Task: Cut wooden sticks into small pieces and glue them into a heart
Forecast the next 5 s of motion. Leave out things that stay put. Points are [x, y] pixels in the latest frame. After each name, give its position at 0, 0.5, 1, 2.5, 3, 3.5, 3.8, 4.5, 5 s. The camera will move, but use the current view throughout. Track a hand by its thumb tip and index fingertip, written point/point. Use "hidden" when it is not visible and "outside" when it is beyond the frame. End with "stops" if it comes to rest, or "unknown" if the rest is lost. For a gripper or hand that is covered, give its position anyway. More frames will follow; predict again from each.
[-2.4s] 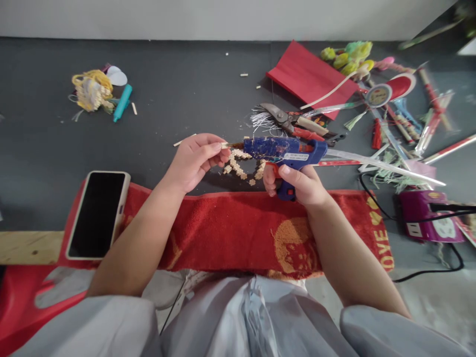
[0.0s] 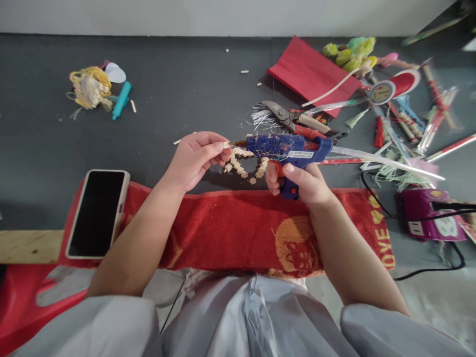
blue hot glue gun: [291, 150] [292, 151] hidden [335, 173] stops
small bundle of glued wooden pieces: [227, 145] [226, 144] [210, 129] [203, 122] [206, 123] [207, 124] [208, 124] [212, 127] [226, 143]
short cut wooden stick piece: hidden hidden [221, 141] [221, 141] [221, 141] [224, 137] [225, 135] [232, 127] [252, 152]
left hand: [227, 144]/[224, 146] [225, 142]/[223, 145] [211, 126]/[210, 132] [203, 116]/[203, 126] [203, 120]/[206, 127] [206, 117]/[208, 127] [206, 118]/[208, 128] [211, 122]/[214, 131] [228, 140]/[225, 146]

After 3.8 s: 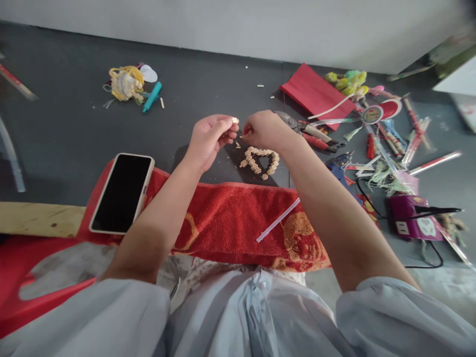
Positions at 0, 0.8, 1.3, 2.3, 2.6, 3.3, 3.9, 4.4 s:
small bundle of glued wooden pieces: [235, 120] [239, 123] [252, 136] [260, 146] [262, 149] stops
short cut wooden stick piece: [246, 133] [256, 125] [275, 144] [270, 145] [265, 149] stops
left hand: [235, 115]/[235, 124] [239, 119]/[240, 126] [255, 133]/[250, 139] [265, 146]/[260, 148] [265, 151]/[259, 150] [269, 152]/[258, 154] [269, 153]/[257, 154] [271, 148]/[259, 153]
right hand: [248, 137]/[245, 138] [249, 131]/[256, 129] [269, 149]/[279, 142] [267, 150]/[284, 143] [268, 152]/[282, 148] [264, 152]/[291, 150] [264, 153]/[295, 149] [264, 151]/[283, 144]

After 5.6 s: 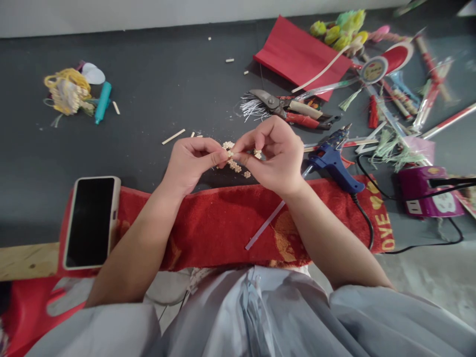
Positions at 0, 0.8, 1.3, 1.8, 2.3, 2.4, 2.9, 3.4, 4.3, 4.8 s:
left hand: [233, 153]/[224, 161] [235, 153]/[227, 155] [238, 160]/[226, 162] [238, 155]/[226, 158] [239, 154]/[228, 156] [239, 154]/[228, 157] [239, 157]/[230, 158] [237, 158]/[227, 156] [232, 153]/[235, 151] [232, 151]/[232, 149]
right hand: [230, 155]/[247, 149] [232, 154]/[248, 148] [235, 157]/[245, 159] [235, 153]/[242, 149] [228, 160]/[229, 149] [228, 159]/[228, 153] [229, 159]/[230, 156] [231, 157]/[232, 151] [231, 154]/[232, 152] [231, 157]/[235, 134]

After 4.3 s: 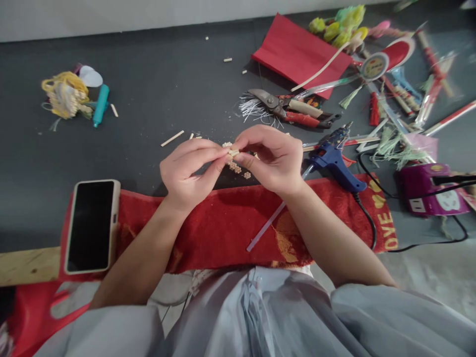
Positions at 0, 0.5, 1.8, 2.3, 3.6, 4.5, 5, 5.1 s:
small bundle of glued wooden pieces: [233, 153] [234, 151] [231, 151] [231, 154] [196, 127] [227, 150] [233, 156] [234, 155]
left hand: [231, 155]/[234, 152] [231, 153]/[231, 151] [237, 153]/[228, 147] [236, 156]/[229, 151] [192, 113]/[192, 124] [235, 146]/[221, 144] [238, 146]/[229, 149] [231, 135]/[228, 151]
right hand: [231, 156]/[231, 154] [230, 158]/[234, 136] [228, 157]/[234, 153] [227, 161]/[229, 158] [282, 105]/[289, 130] [249, 134]/[260, 146] [230, 163]/[229, 159] [231, 160]/[230, 157]

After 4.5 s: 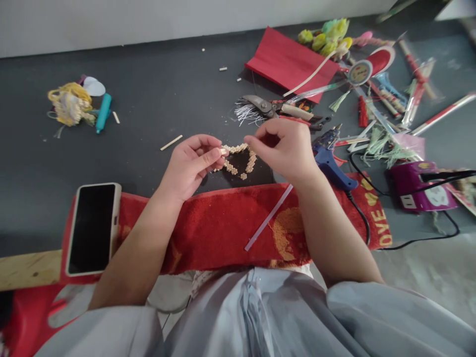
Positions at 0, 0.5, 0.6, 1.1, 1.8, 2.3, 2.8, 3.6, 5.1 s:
small bundle of glued wooden pieces: [223, 152] [229, 157] [230, 156] [228, 157] [194, 130] [162, 117] [160, 117] [218, 157] [146, 116]
left hand: [230, 148]/[217, 147] [231, 148]/[225, 152] [225, 138]/[224, 153] [234, 156]/[232, 163] [194, 122]/[198, 132] [160, 109]/[169, 119] [159, 113]/[166, 118] [219, 156]/[219, 161] [146, 109]/[159, 117]
right hand: [244, 137]/[254, 148] [225, 164]/[225, 161] [227, 161]/[226, 158] [225, 163]/[223, 159] [264, 116]/[265, 140] [265, 125]/[270, 140] [257, 129]/[262, 143] [218, 175]/[207, 162] [304, 165]/[294, 175]

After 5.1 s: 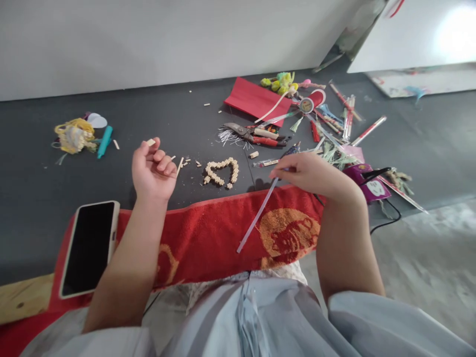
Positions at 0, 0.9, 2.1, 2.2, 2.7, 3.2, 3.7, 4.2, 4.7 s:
blue hot glue gun: [292, 162] [294, 166] [289, 141] [278, 139] [246, 141] [249, 138] [243, 141] [242, 145] [240, 149]
small bundle of glued wooden pieces: [150, 143] [192, 155] [193, 156] [191, 156] [193, 154] [227, 179] [227, 177] [226, 178] [226, 180]
left hand: [150, 138]/[160, 143] [195, 152]/[197, 156] [197, 160]/[198, 156] [195, 158]/[196, 155] [199, 156]/[197, 153] [232, 181]/[227, 182] [235, 178]/[229, 185] [232, 184]/[224, 183] [230, 183]/[226, 183]
right hand: [275, 173]/[270, 182] [297, 175]/[305, 169] [275, 163]/[274, 162] [266, 158]/[263, 162] [232, 160]/[233, 162] [223, 176]/[231, 159] [221, 183]/[229, 163] [218, 182]/[225, 165] [219, 183]/[226, 174]

